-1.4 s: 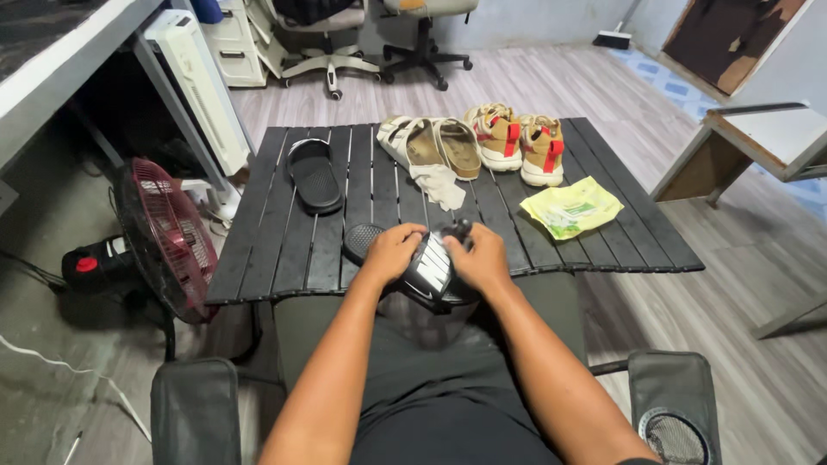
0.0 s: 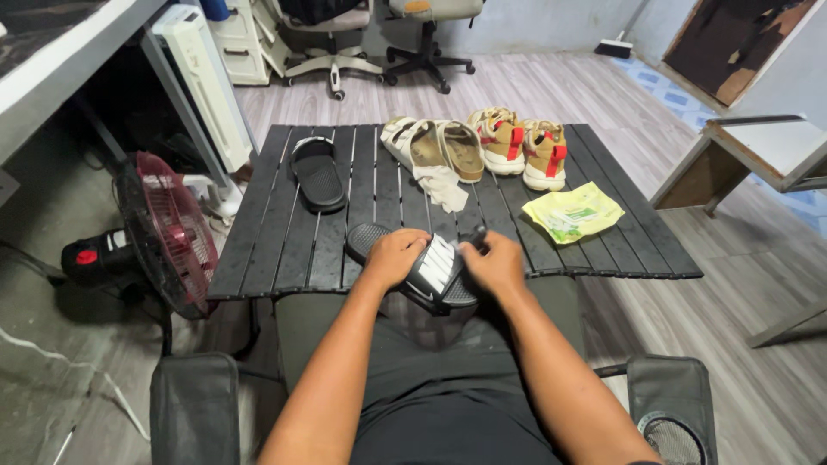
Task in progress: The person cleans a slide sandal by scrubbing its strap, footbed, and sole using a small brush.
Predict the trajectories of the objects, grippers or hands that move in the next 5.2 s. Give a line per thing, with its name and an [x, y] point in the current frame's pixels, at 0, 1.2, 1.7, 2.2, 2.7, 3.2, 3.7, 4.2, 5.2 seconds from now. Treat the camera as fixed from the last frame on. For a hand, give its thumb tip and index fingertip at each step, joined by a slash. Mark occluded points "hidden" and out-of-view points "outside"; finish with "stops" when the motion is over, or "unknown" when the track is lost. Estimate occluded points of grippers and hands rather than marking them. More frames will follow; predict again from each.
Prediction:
small black-handled brush: [476, 242] [460, 248] [444, 252] [457, 235] [448, 231] [461, 245] [451, 263] [437, 279] [468, 257]
right hand: [460, 247]/[470, 245] [446, 261]/[454, 252] [439, 256]/[441, 248] [442, 248]/[450, 249] [442, 246]/[450, 240] [449, 252]/[461, 248] [437, 270]/[455, 266] [439, 275]/[448, 268] [459, 261]/[469, 258]

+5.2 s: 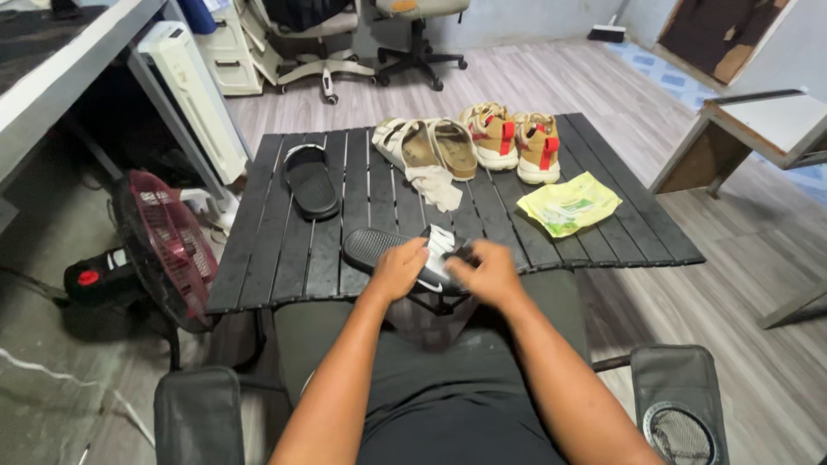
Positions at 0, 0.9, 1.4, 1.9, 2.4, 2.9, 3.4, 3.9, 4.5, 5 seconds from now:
black slide sandal with white logo: [411, 258] [410, 260] [410, 258] [412, 257] [410, 256] [409, 255] [418, 245] [415, 260] [422, 262] [434, 255]
small black-handled brush: [460, 253] [454, 244] [462, 233] [455, 228] [436, 262] [459, 248] [458, 246] [451, 249] [449, 235] [399, 257]
left hand: [423, 247]/[426, 242] [426, 254]/[426, 248] [423, 255]/[425, 247] [418, 258]/[428, 244] [416, 255]/[427, 237] [435, 241]/[437, 238] [448, 262]/[438, 238] [457, 286]/[449, 269] [439, 254]/[426, 233] [389, 258]/[394, 249]
right hand: [451, 257]/[462, 253] [450, 249]/[454, 241] [454, 239]/[462, 234] [442, 243]/[455, 239] [437, 267]/[440, 259] [449, 254]/[453, 244] [450, 248]/[460, 236] [449, 246]/[458, 238] [453, 244]/[453, 226] [449, 270]/[484, 194]

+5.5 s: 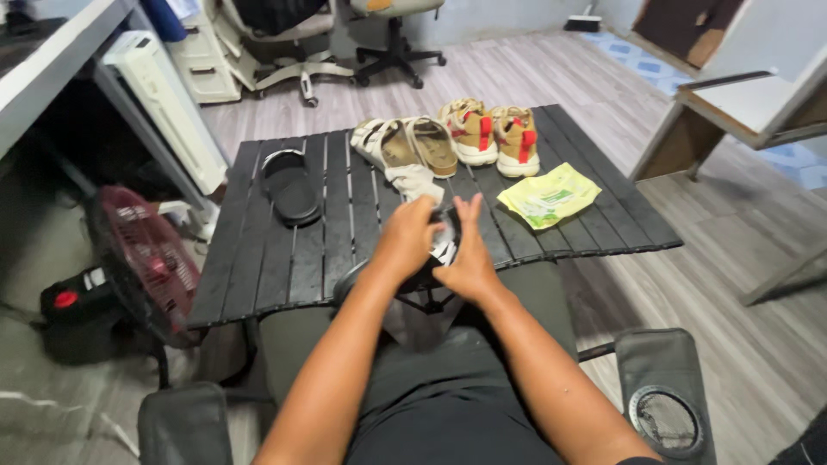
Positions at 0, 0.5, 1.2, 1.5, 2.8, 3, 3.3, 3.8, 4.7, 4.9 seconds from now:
small black-handled brush: [435, 222] [439, 202] [438, 217] [427, 239] [435, 251] [458, 224] [457, 225] [422, 250] [430, 253] [446, 226]
left hand: [441, 222]/[431, 206] [445, 208]/[430, 187] [442, 226]/[437, 207] [435, 252]/[432, 236] [430, 279]/[422, 224] [429, 279]/[425, 223] [425, 281]/[427, 224] [421, 271]/[424, 216] [404, 250]/[409, 204] [402, 251]/[407, 206]
right hand: [438, 266]/[481, 192] [433, 274]/[476, 195] [433, 280]/[456, 203] [430, 263]/[441, 219] [433, 256]/[439, 242] [444, 237]/[454, 228] [442, 238]/[448, 225] [423, 258]/[426, 239] [435, 259]/[435, 238] [444, 239]/[444, 223]

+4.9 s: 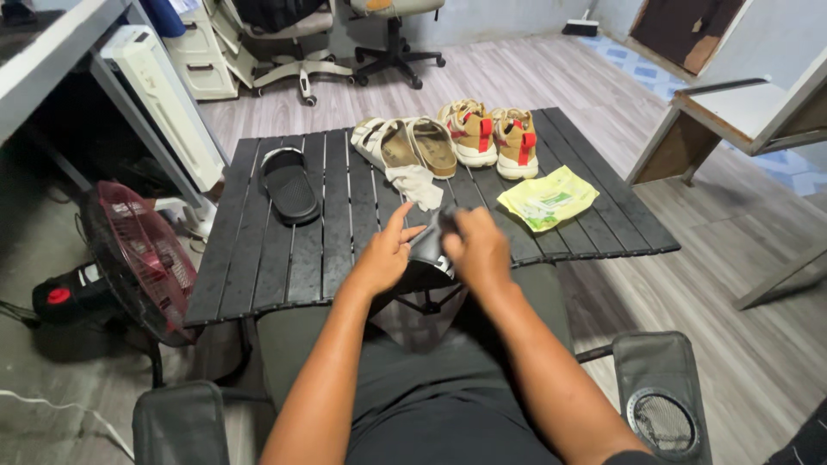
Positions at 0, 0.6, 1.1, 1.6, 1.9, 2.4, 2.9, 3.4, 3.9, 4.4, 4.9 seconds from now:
small black-handled brush: [448, 222] [457, 223] [450, 227] [420, 247] [421, 245] [455, 222] [439, 241] [443, 245] [469, 228] [466, 226] [431, 254]
left hand: [403, 247]/[408, 202] [402, 243]/[420, 211] [406, 244]/[426, 221] [408, 242]/[424, 217] [405, 243]/[423, 217] [405, 247]/[427, 223] [409, 246]/[427, 221] [420, 241]/[427, 219] [421, 243]/[428, 220] [422, 243]/[426, 220] [411, 244]/[425, 218]
right hand: [445, 235]/[446, 219] [443, 235]/[448, 220] [438, 239]/[448, 232] [431, 254]/[431, 233] [432, 252]/[432, 233] [441, 239]/[454, 232] [439, 249]/[453, 241] [442, 248]/[451, 239] [452, 235]/[463, 229] [449, 240]/[460, 232] [435, 249]/[439, 236]

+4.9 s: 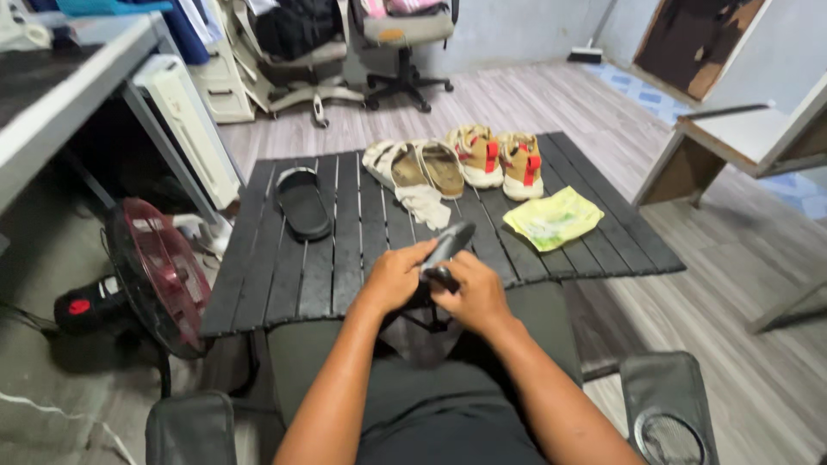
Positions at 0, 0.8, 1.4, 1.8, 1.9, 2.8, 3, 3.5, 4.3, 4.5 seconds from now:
black slide sandal with white logo: [433, 260] [433, 268] [433, 268] [431, 269] [433, 262] [410, 282] stops
small black-handled brush: [439, 275] [455, 241] [456, 246] [450, 249] [440, 265] [439, 274] [451, 264] [449, 280] [436, 284] [460, 269]
left hand: [420, 266]/[434, 241] [414, 268]/[429, 243] [411, 267]/[426, 245] [410, 261]/[425, 244] [418, 268]/[423, 248] [397, 293]/[388, 256] [397, 289]/[386, 253] [421, 332]/[386, 259] [422, 316]/[386, 252] [421, 316]/[384, 253]
right hand: [443, 270]/[447, 258] [444, 258]/[447, 245] [444, 262]/[451, 253] [441, 262]/[447, 254] [442, 271]/[448, 262] [435, 274]/[451, 271] [438, 272]/[457, 272] [442, 286]/[451, 273] [435, 286]/[447, 277] [445, 279]/[455, 273]

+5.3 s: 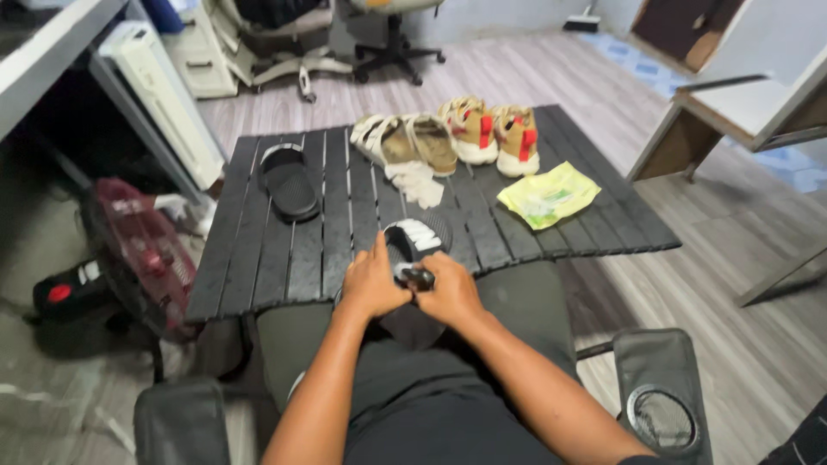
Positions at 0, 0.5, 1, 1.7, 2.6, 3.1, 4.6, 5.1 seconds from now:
small black-handled brush: [413, 276] [452, 232] [421, 244] [428, 249] [354, 276] [344, 273] [395, 245] [376, 256]
left hand: [411, 296]/[373, 231] [411, 299]/[378, 236] [414, 295]/[380, 231] [433, 276]/[432, 240] [359, 289]/[354, 271] [348, 285]/[337, 269] [405, 258]/[397, 245] [382, 273]/[372, 260]
right hand: [422, 270]/[428, 261] [435, 241]/[451, 239] [424, 257]/[428, 237] [426, 267]/[427, 242] [416, 281]/[437, 231] [417, 282]/[437, 233] [413, 278]/[433, 228] [413, 276]/[433, 228]

